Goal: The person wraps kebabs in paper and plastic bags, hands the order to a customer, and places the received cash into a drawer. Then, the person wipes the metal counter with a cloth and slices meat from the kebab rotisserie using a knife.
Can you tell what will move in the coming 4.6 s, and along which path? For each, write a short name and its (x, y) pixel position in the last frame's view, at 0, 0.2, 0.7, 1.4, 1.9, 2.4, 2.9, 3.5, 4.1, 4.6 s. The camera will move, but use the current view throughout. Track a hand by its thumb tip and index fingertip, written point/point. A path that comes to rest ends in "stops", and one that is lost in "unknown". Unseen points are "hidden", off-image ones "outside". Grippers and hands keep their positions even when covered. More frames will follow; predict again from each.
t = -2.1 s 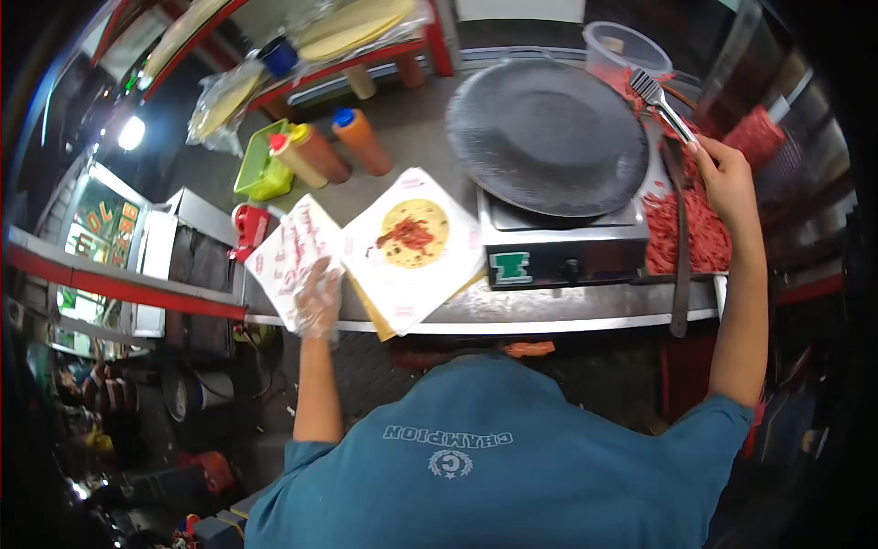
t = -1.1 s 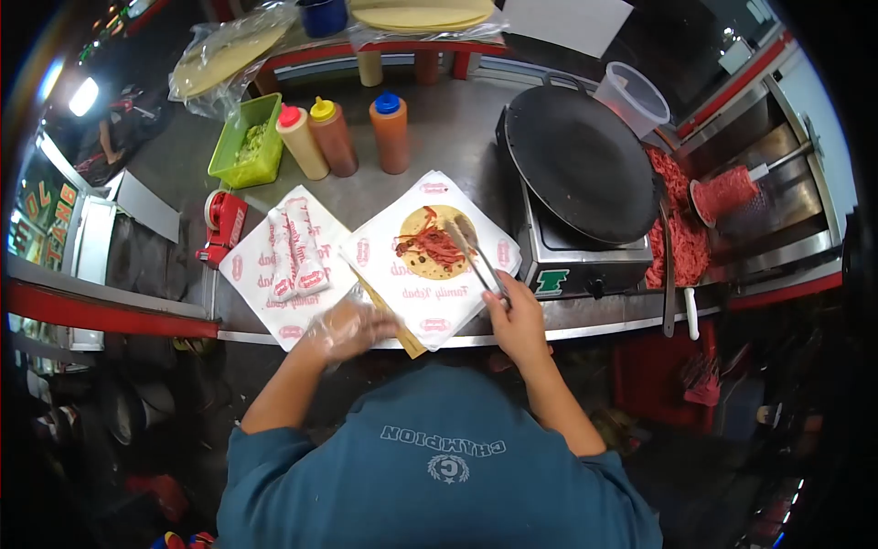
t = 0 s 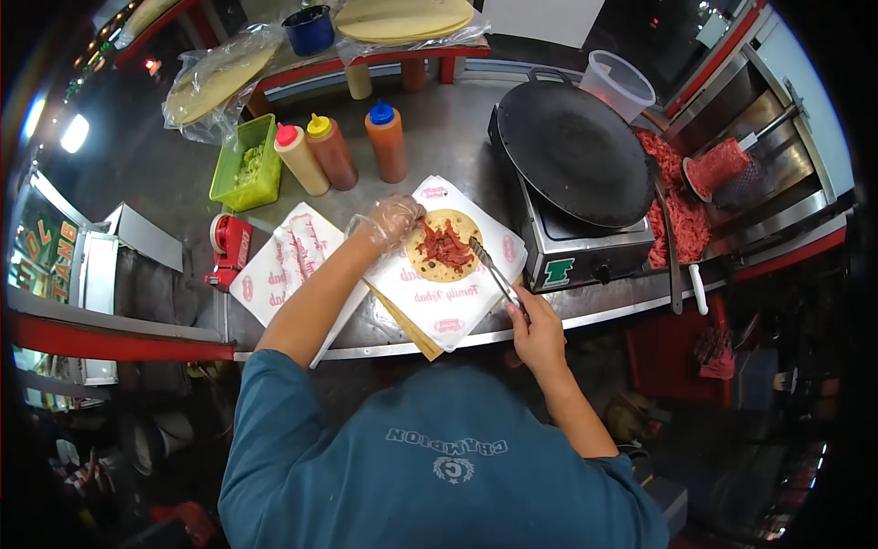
metal tongs: (495, 274) (490, 259) (674, 202) hidden hidden hidden hidden hidden hidden hidden
yellow-capped sauce bottle: (332, 154) (332, 154) (332, 154) (365, 233) (465, 220) (387, 289) (436, 129) stops
red-capped mayonnaise bottle: (300, 161) (300, 161) (300, 161) (300, 161) (300, 161) (300, 161) (300, 155) (528, 214) (480, 210) (498, 213)
left hand: (417, 223)/(420, 217) (430, 221)/(431, 212) (422, 263)/(417, 256) (390, 231)/(371, 208) (387, 352)/(388, 325) (390, 243)/(410, 230) (317, 150)/(278, 130) (430, 356)/(441, 328) (401, 379)/(409, 364) (400, 373)/(409, 359)
right hand: (508, 308)/(516, 289) (504, 297)/(511, 277) (673, 243)/(675, 234) (485, 258)/(460, 238) (444, 215)/(467, 194) (371, 321)/(398, 237) (417, 137)/(461, 107) (496, 215)/(519, 187) (462, 203)/(483, 180) (480, 199)/(510, 171)

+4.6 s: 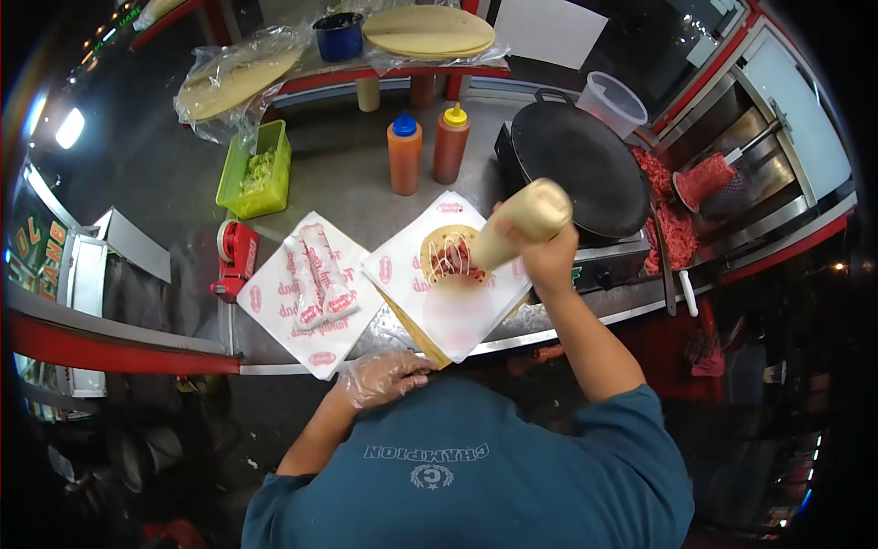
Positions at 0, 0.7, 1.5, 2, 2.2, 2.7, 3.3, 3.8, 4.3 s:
red-capped mayonnaise bottle: (519, 225) (499, 206) (519, 231) (355, 182) stops
printed paper kebab wrapper: (450, 276) (450, 276) (450, 276) (445, 276) (439, 278) (446, 278) (434, 278) (440, 277) (452, 298)
left hand: (426, 380)/(432, 366) (421, 380)/(427, 366) (465, 312)/(489, 315) (386, 172)/(334, 151) (387, 182)/(330, 158) (429, 273)/(419, 265) (420, 267)/(414, 259) (426, 270)/(421, 262) (443, 285)/(446, 264)
right hand: (510, 211)/(535, 186) (477, 209)/(499, 187) (498, 243)/(519, 216) (478, 212)/(477, 200) (466, 202)/(463, 199) (450, 201)/(464, 178) (448, 204)/(466, 191) (442, 211)/(446, 198) (464, 259)/(459, 246)

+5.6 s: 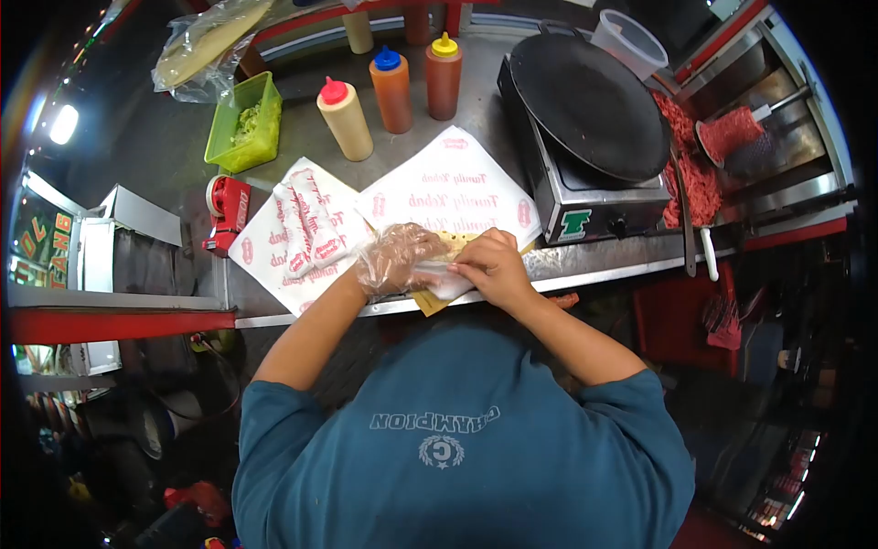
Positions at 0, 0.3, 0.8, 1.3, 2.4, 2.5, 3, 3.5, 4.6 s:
printed paper kebab wrapper: (442, 274) (456, 229) (443, 225) (420, 248) (430, 206) (428, 206) (415, 203) (428, 207) (433, 195)
left hand: (435, 270)/(440, 248) (441, 222)/(435, 224) (440, 235)/(439, 210) (390, 251)/(397, 252) (405, 209)/(393, 211) (405, 205)/(393, 199) (414, 219)/(411, 201) (407, 244)/(411, 219) (444, 225)/(422, 194)
right hand: (452, 267)/(461, 263) (456, 211)/(463, 208) (467, 223)/(465, 220) (457, 248)/(454, 245) (428, 183)/(429, 174) (432, 191)/(430, 181) (418, 191)/(411, 180) (204, 254)/(209, 255) (419, 231)/(418, 207)

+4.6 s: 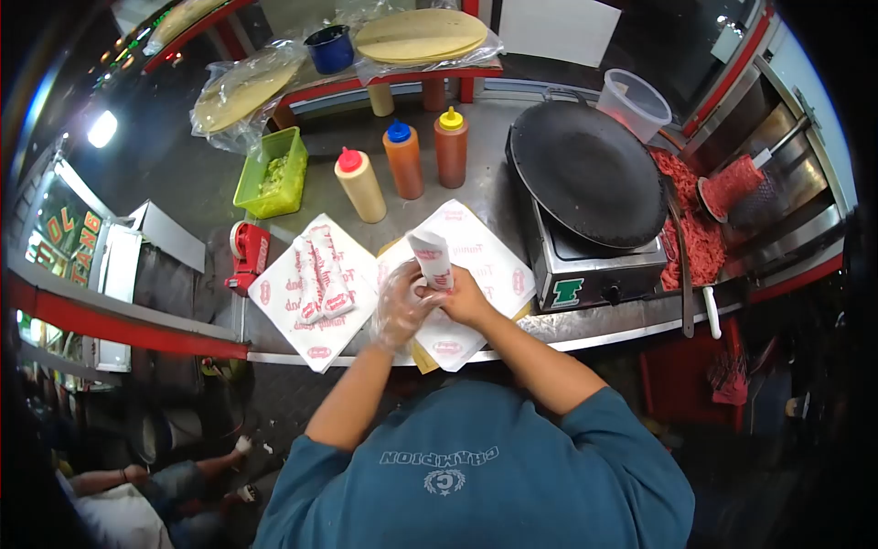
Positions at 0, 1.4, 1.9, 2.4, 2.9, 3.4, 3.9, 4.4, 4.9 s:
left hand: (438, 291)/(423, 261) (429, 309)/(428, 303) (429, 292)/(423, 295) (436, 274)/(420, 286) (399, 358)/(435, 352) (244, 443)/(274, 426) (181, 534)/(169, 495) unknown
right hand: (418, 294)/(420, 272) (243, 304)/(245, 307) (440, 270)/(440, 261) (448, 272)/(460, 267) (436, 361)/(439, 343) (287, 446)/(294, 428) (229, 9)/(239, 12) (271, 361)/(257, 357) unknown

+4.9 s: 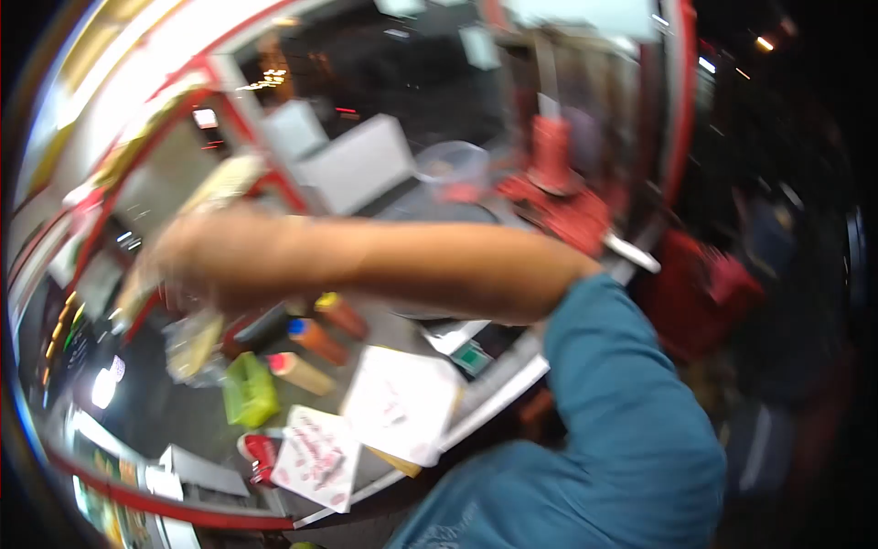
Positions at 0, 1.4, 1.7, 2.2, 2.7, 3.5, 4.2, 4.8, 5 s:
paper-wrapped kebab: (319, 440) (319, 440) (319, 440) (319, 440) (319, 440) (319, 440) (312, 433) (387, 405) (353, 412)
clear plastic bag: hidden (322, 464) (359, 426) (367, 459) (331, 474) (357, 387) (346, 401) (335, 399) (327, 407)

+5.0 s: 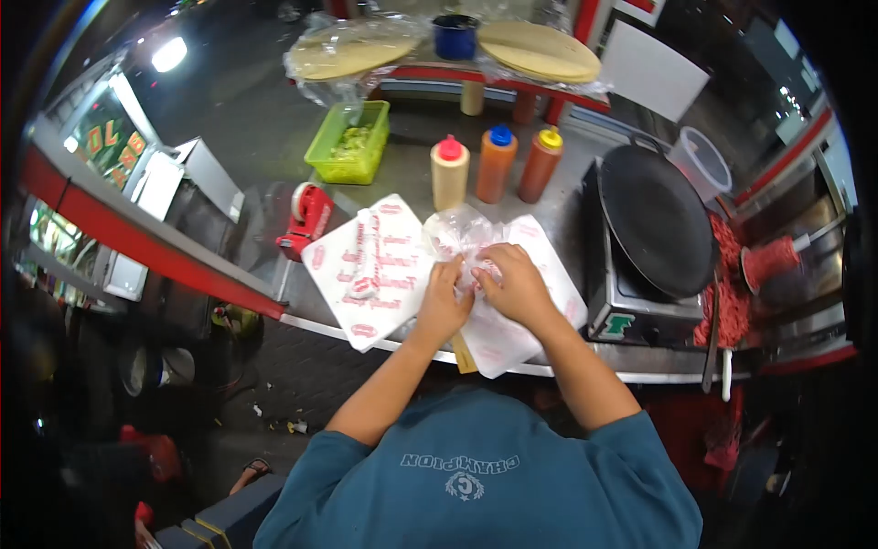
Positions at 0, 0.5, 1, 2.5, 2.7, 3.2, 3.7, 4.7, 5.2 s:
paper-wrapped kebab: (366, 254) (387, 251) (472, 269) hidden hidden hidden hidden hidden hidden
clear plastic bag: (461, 243) (467, 241) (463, 249) (491, 280) (463, 419) outside outside outside outside
left hand: (471, 293)/(465, 256) (469, 310)/(467, 275) (464, 298)/(439, 262) (439, 292)/(397, 218) (436, 467)/(371, 383) outside outside/(317, 548) outside outside
right hand: (470, 276)/(474, 248) (394, 280)/(395, 232) (489, 260)/(490, 237) (549, 255)/(546, 262) (467, 430)/(469, 401) outside outside unknown

